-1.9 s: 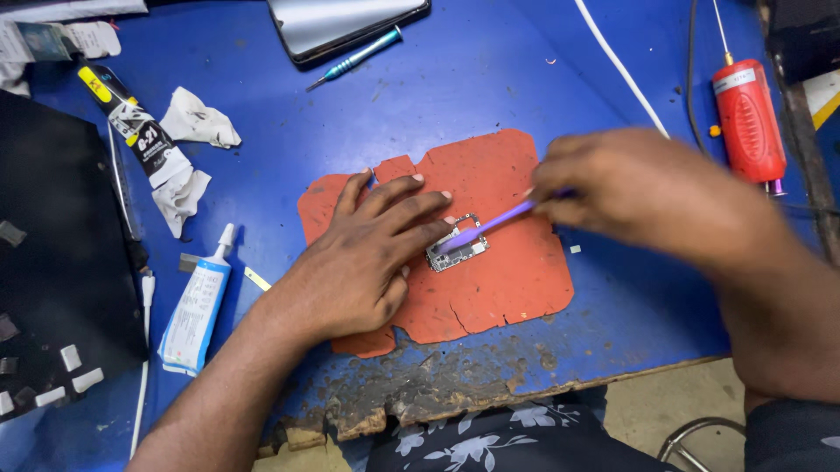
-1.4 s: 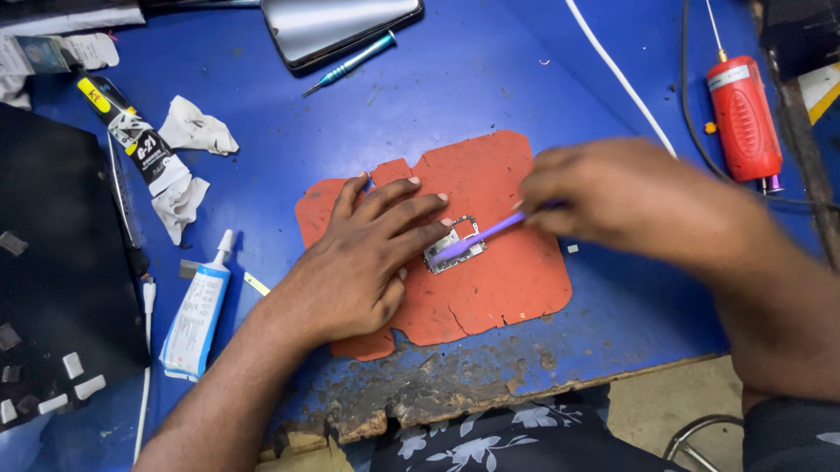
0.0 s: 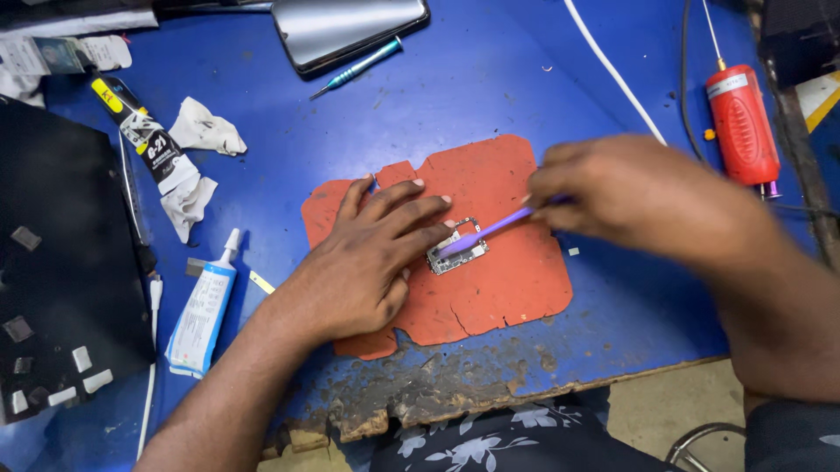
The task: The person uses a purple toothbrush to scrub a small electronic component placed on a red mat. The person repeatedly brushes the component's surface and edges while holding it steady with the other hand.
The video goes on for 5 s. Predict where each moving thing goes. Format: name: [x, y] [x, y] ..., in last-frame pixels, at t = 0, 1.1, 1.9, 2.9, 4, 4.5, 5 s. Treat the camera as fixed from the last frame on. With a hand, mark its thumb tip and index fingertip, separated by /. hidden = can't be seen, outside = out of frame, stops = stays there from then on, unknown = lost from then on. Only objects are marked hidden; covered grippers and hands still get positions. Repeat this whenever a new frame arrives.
purple toothbrush: [507, 222] [492, 240] [494, 240] [488, 235] [504, 229] [479, 238] [513, 216]
right hand: [537, 232]/[530, 208] [546, 240]/[526, 221] [544, 238]/[531, 220] [538, 233]/[520, 212] [544, 233]/[526, 213] [535, 233]/[515, 220] [541, 224]/[531, 199]

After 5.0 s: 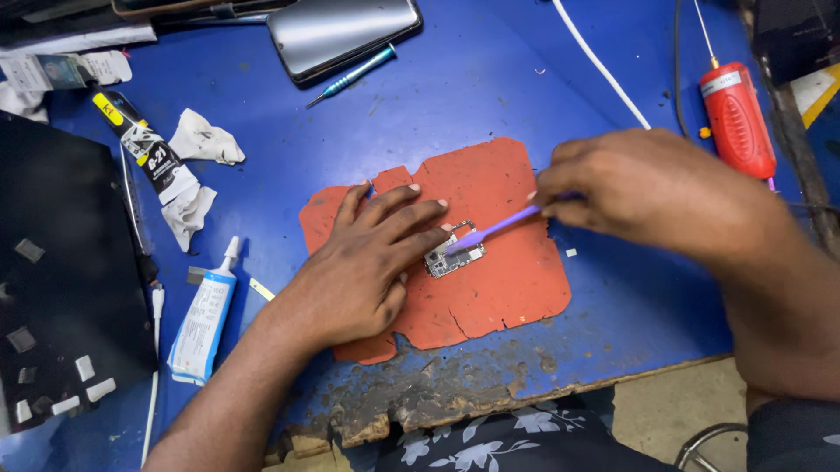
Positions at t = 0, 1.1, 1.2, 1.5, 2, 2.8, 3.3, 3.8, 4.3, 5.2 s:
purple toothbrush: [511, 220] [480, 243] [489, 239] [483, 241] [503, 225] [496, 235] [497, 230] [498, 232] [482, 240] [459, 222]
left hand: [390, 281]/[446, 228] [389, 282]/[445, 229] [390, 283]/[445, 230] [387, 283]/[445, 229] [387, 285]/[444, 229] [388, 282]/[445, 230] [387, 285]/[446, 228] [386, 288]/[444, 231] [388, 286]/[447, 227] [403, 241]/[433, 186]
right hand: [539, 228]/[528, 203] [534, 241]/[517, 222] [537, 241]/[519, 223] [536, 240]/[521, 220] [533, 233]/[521, 212] [537, 241]/[520, 222] [531, 236]/[520, 218] [534, 245]/[527, 228] [532, 242]/[515, 223] [508, 220]/[495, 207]

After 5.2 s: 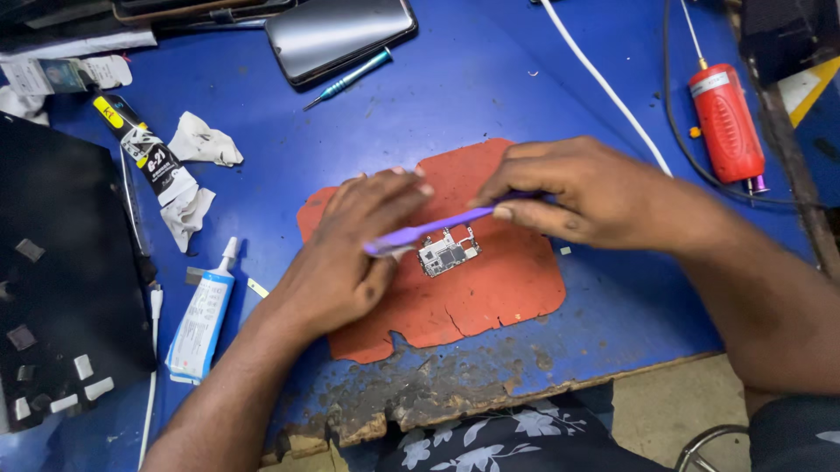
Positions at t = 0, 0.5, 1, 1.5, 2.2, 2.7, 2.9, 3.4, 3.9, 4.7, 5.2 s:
purple toothbrush: [453, 220] [391, 268] [401, 248] [402, 252] [396, 250] [407, 256] [413, 250] [404, 245] [395, 237] [411, 245] [420, 246]
left hand: [398, 239]/[427, 185] [409, 285]/[429, 282] [379, 251]/[383, 238] [365, 247]/[377, 246] [373, 248]/[377, 250] [375, 250]/[386, 247] [367, 252]/[383, 247] [380, 244]/[387, 242] [365, 240]/[377, 239] [365, 251]/[391, 239] [364, 255]/[395, 243]
right hand: [501, 217]/[488, 205] [454, 288]/[439, 270] [488, 188]/[488, 174] [487, 235]/[450, 229] [484, 238]/[445, 237] [485, 239]/[450, 235] [485, 239]/[449, 231] [485, 243]/[453, 237] [485, 239]/[448, 235] [483, 241]/[450, 234] [488, 236]/[451, 232]

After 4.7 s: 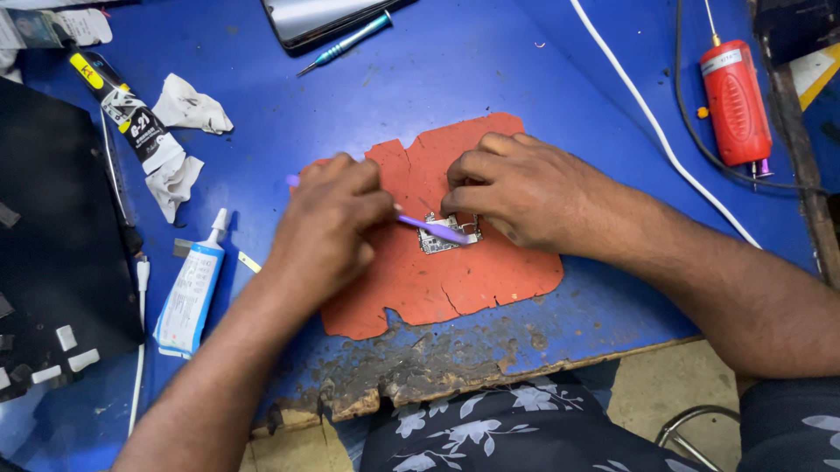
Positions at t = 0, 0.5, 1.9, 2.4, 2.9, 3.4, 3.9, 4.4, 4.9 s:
purple toothbrush: [409, 222] [420, 222] [398, 218] [391, 227] [402, 231] [409, 232] [407, 223] [405, 221] [423, 227]
left hand: [363, 227]/[389, 214] [361, 230]/[393, 218] [356, 220]/[380, 211] [344, 227]/[371, 221] [350, 228]/[380, 219] [359, 236]/[388, 223] [365, 231]/[389, 221] [369, 229]/[392, 218] [376, 234]/[401, 214]

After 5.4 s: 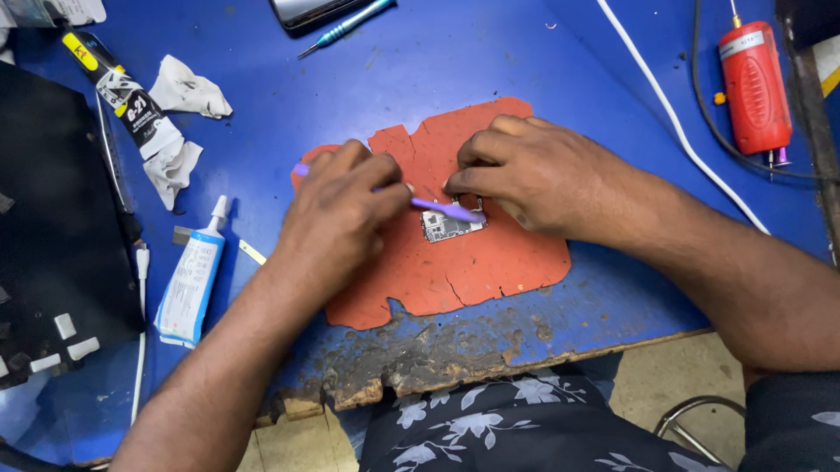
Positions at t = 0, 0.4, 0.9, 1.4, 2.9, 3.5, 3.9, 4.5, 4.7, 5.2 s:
purple toothbrush: [421, 203] [413, 203] [429, 210] [397, 199] [409, 210] [410, 211] [430, 222] [428, 221] [401, 210] [408, 224]
left hand: [377, 211]/[401, 199] [369, 215]/[398, 197] [383, 214]/[411, 199] [354, 210]/[374, 197] [366, 228]/[381, 210] [366, 225]/[383, 211] [375, 254]/[391, 224] [373, 244]/[387, 227] [360, 217]/[376, 210] [358, 224]/[377, 216]
right hand: [500, 194]/[451, 188] [498, 197]/[451, 188] [498, 197]/[453, 187] [497, 196]/[454, 188] [489, 205]/[469, 198] stops

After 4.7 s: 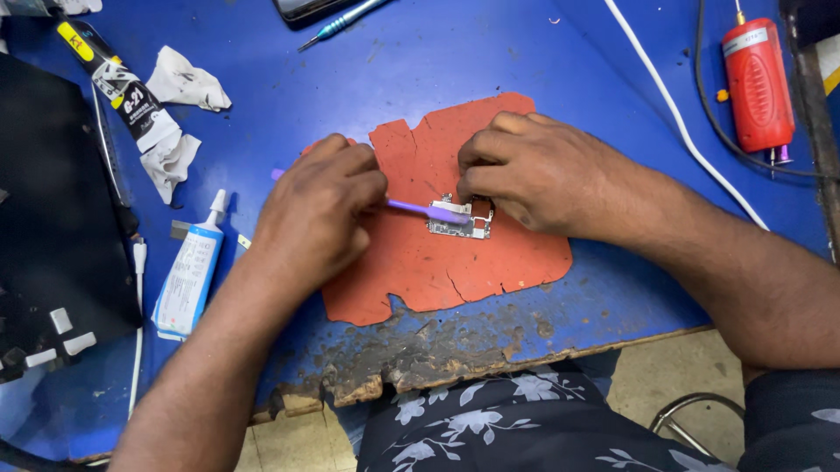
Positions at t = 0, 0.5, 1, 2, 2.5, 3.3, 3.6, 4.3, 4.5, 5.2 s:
purple toothbrush: [403, 206] [411, 220] [422, 225] [413, 217] [419, 218] [413, 208] [416, 206] [404, 202] stops

